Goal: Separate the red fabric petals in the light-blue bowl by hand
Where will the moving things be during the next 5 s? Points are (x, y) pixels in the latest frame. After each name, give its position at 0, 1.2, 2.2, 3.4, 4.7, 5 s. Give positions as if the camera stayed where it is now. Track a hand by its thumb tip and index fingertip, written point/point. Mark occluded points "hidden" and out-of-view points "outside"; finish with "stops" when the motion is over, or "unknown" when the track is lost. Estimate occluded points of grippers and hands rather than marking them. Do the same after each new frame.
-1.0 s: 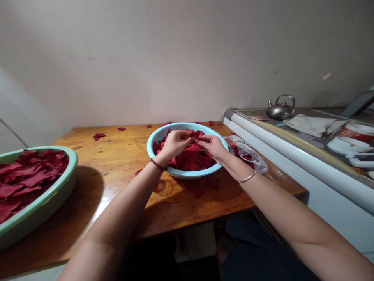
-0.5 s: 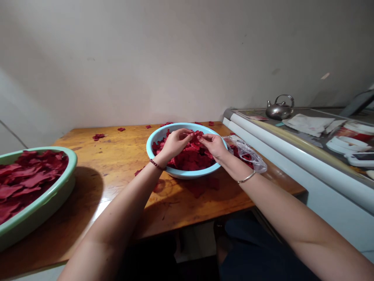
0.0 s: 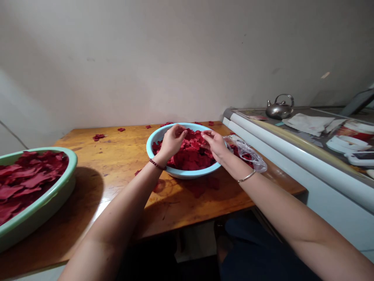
stack of red fabric petals: (183, 135) (196, 135) (196, 137) (192, 139) (191, 135) (194, 136)
left hand: (186, 131)/(186, 132) (193, 136)/(195, 132) (197, 136)/(182, 135) (193, 141)/(190, 137) (196, 139)/(186, 135) (193, 135)/(186, 135)
right hand: (199, 134)/(201, 133) (194, 140)/(197, 140) (198, 134)/(198, 134) (192, 144)/(193, 139) stops

